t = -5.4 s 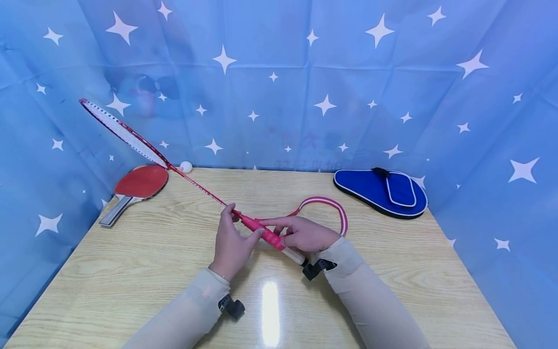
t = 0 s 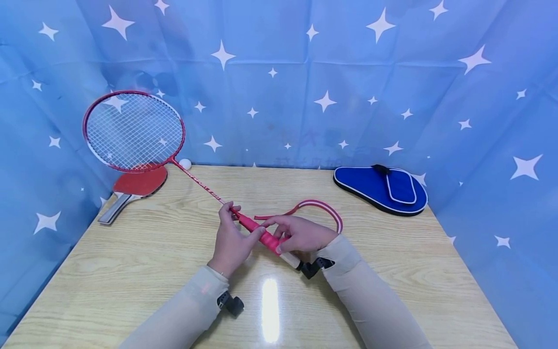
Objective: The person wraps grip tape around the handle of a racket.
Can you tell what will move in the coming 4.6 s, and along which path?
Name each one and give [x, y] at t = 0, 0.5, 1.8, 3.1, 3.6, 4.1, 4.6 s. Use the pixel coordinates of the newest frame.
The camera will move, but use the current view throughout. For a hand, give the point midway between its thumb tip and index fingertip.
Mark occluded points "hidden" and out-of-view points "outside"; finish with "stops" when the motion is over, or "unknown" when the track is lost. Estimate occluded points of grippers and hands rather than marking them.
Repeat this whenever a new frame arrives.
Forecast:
left hand: [255, 214] [254, 214] [250, 212] [246, 212] stops

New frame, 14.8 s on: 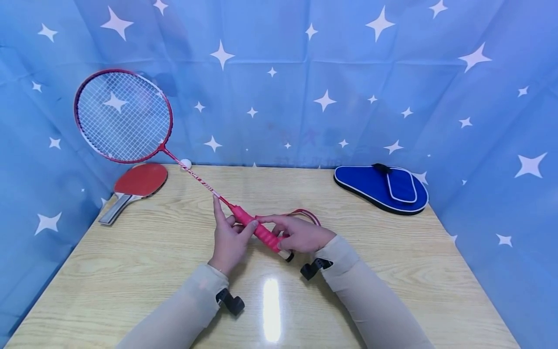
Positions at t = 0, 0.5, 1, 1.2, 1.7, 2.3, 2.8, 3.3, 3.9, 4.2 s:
red badminton racket: [176, 160] [176, 159] [176, 162] [177, 162] [177, 160] [179, 162] [178, 161] [174, 161] [172, 163] [166, 165]
left hand: [242, 207] [242, 208] [242, 208] [242, 208] [242, 209] [242, 207] [234, 203] [231, 202] stops

